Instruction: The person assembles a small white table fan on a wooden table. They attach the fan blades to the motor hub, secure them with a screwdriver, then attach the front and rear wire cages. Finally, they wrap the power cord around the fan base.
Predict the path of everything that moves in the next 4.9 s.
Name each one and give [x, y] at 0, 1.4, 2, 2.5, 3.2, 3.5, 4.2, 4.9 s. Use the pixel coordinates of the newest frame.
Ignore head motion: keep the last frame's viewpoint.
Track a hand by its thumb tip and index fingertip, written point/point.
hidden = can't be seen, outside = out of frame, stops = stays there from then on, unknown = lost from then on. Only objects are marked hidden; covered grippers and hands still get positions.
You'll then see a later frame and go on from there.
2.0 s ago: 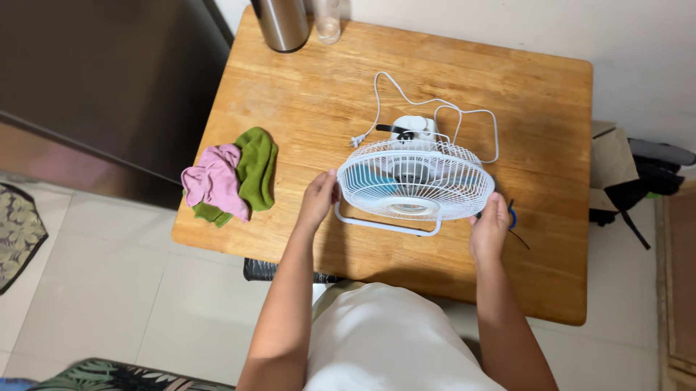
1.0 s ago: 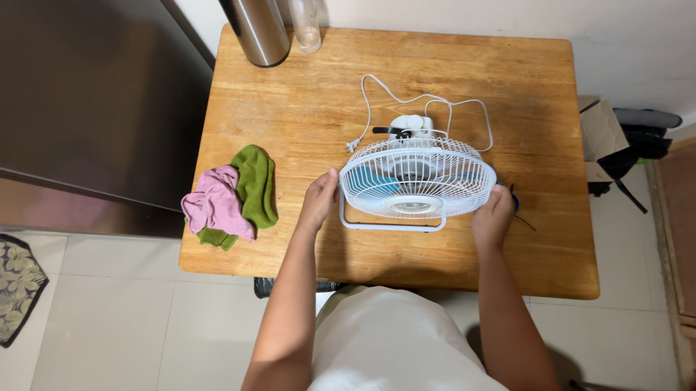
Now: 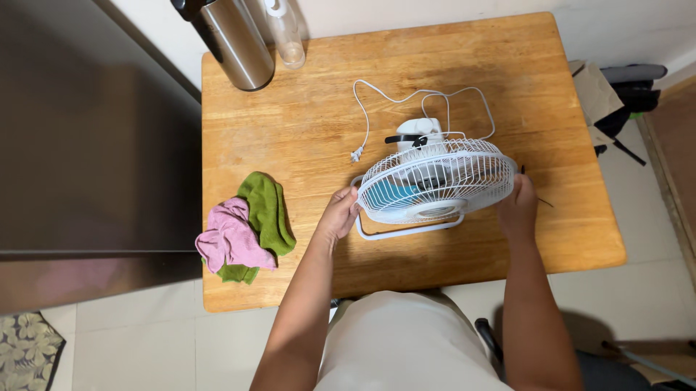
small white table fan: [433, 179] [444, 190] [449, 186] [445, 176] [443, 147] [436, 139] stops
left hand: [355, 189]/[362, 197] [426, 170]/[425, 162] [447, 159]/[449, 152] [445, 163]/[446, 154] [443, 168]/[446, 157] [445, 158]/[440, 149] [445, 152]/[439, 145] [447, 149]/[446, 141]
right hand: [514, 175]/[503, 181] [521, 191]/[503, 186] [524, 194]/[503, 191] [516, 188]/[499, 189] [463, 165]/[466, 150] [460, 163]/[466, 152] [454, 160]/[461, 149] [456, 149]/[461, 142]

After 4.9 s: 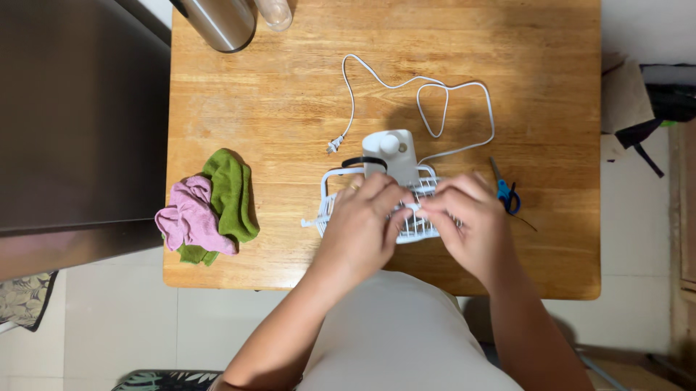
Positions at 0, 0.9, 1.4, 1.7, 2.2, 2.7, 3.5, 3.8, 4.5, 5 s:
small white table fan: [400, 190] [402, 217] [401, 218] [400, 216] [406, 217] [389, 196] [398, 209] [400, 208] [402, 187] [392, 199]
left hand: [407, 212]/[407, 202] [393, 227]/[397, 221] [399, 227]/[398, 218] [428, 261]/[397, 215] [429, 258]/[402, 210] [295, 234]/[285, 218] [290, 195]/[328, 207] [308, 185]/[342, 192] [282, 216]/[298, 195] [458, 262]/[451, 208]
right hand: [421, 209]/[427, 203] [479, 210]/[484, 192] [471, 201]/[475, 188] [468, 203]/[470, 190] [472, 212]/[469, 195] [492, 200]/[472, 186] [481, 207]/[461, 192] [483, 209]/[459, 194] [437, 214]/[415, 207] [399, 206]/[387, 204]

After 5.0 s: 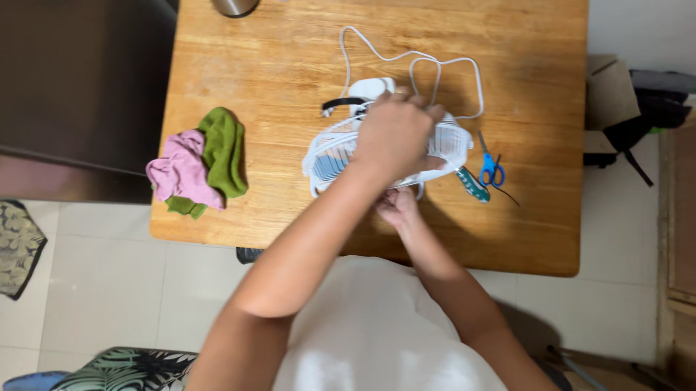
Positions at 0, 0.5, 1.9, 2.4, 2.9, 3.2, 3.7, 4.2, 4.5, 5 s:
small white table fan: [386, 147] [383, 143] [358, 157] [338, 165] [329, 158] [316, 149] [338, 120] [316, 126] stops
white power cord: [423, 59] [423, 59] [423, 59] [423, 59] [423, 59] [423, 59] [423, 59] [400, 179] [386, 162] [377, 146]
left hand: [439, 167]/[435, 114] [430, 171]/[432, 116] [314, 201]/[308, 196] [272, 209]/[265, 192] [305, 177]/[237, 154] [335, 198]/[268, 145] [294, 151]/[282, 94] [292, 144]/[275, 104] [380, 176]/[386, 142] [369, 149]/[369, 166]
right hand: [393, 175]/[382, 174] [382, 185]/[382, 171] [364, 202]/[363, 198] [419, 150]/[401, 149] [357, 168]/[350, 155] [359, 173]/[360, 156] [361, 189]/[367, 184] [392, 213]/[393, 210] [388, 165]/[375, 152] [390, 117]/[389, 116]

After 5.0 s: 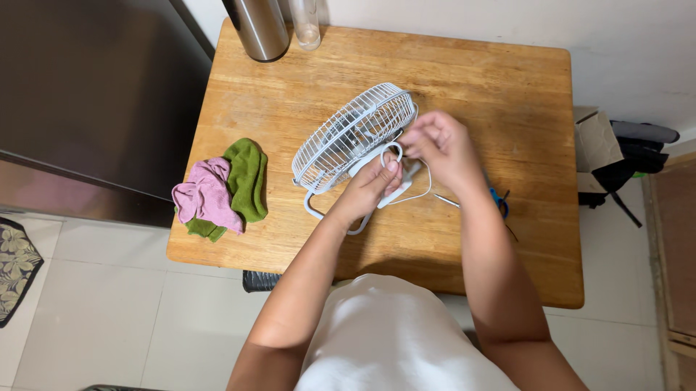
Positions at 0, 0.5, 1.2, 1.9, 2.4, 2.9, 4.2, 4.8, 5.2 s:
white power cord: [396, 165] [395, 178] [397, 170] [376, 174] [393, 173] [399, 173] [383, 173] [392, 172] [386, 171]
left hand: [395, 162]/[394, 178] [392, 161]/[390, 179] [409, 180]/[403, 158] [378, 157]/[386, 178] [397, 162]/[394, 168] [424, 198]/[416, 166] [393, 161]/[391, 176] [414, 180]/[406, 168] [390, 160]/[388, 177]
right hand: [413, 135]/[413, 134] [420, 190]/[419, 184] [399, 175]/[399, 171] [370, 241]/[366, 237] [431, 196]/[427, 194] [412, 154]/[415, 149] [437, 211]/[430, 207] [408, 172]/[416, 161] [438, 182]/[429, 169]

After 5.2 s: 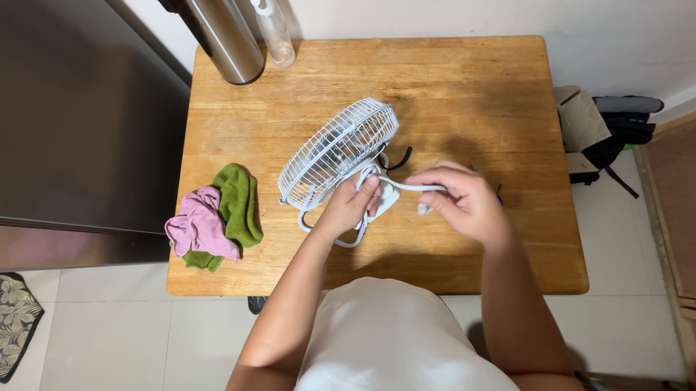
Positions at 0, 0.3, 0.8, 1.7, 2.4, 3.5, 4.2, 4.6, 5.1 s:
left hand: [377, 177]/[376, 194] [386, 193]/[384, 192] [391, 203]/[390, 194] [389, 196]/[386, 196] [394, 210]/[391, 198] [379, 188]/[379, 205] [375, 183]/[374, 202] [385, 197]/[387, 203] [376, 184]/[389, 194]
right hand: [426, 198]/[415, 186] [394, 198]/[387, 180] [390, 189]/[385, 179] [371, 228]/[393, 197] [394, 185]/[383, 167] [424, 187]/[413, 175] [413, 192]/[403, 192] [404, 206]/[403, 203] [413, 185]/[408, 181]

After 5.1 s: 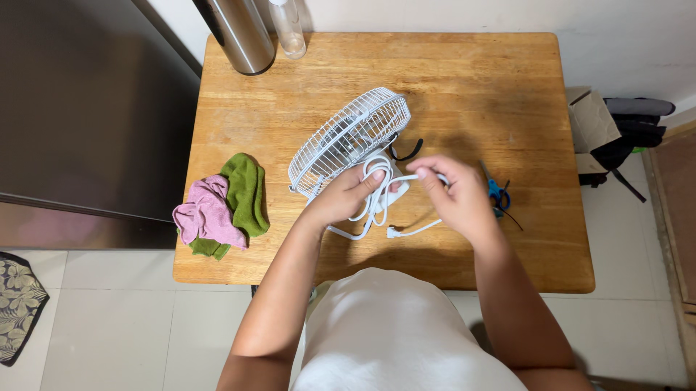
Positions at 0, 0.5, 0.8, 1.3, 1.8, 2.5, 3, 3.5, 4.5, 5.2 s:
white power cord: [380, 185] [383, 191] [377, 194] [381, 184] [386, 176] [372, 177] [387, 180] [385, 181] [399, 183] [385, 175]
left hand: [381, 172]/[394, 182] [392, 180]/[400, 185] [381, 165]/[392, 176] [383, 168]/[387, 167] [391, 167]/[392, 168] [396, 176]/[386, 159] [414, 220]/[394, 165] [401, 206]/[394, 164] [399, 206]/[389, 172] [374, 192]/[371, 177]
right hand: [418, 172]/[413, 169] [396, 185]/[389, 162] [388, 188]/[383, 162] [392, 200]/[395, 167] [374, 221]/[394, 214] [408, 240]/[405, 232] [409, 188]/[407, 171] [399, 180]/[399, 164] [397, 174]/[399, 167] [389, 154]/[395, 141]

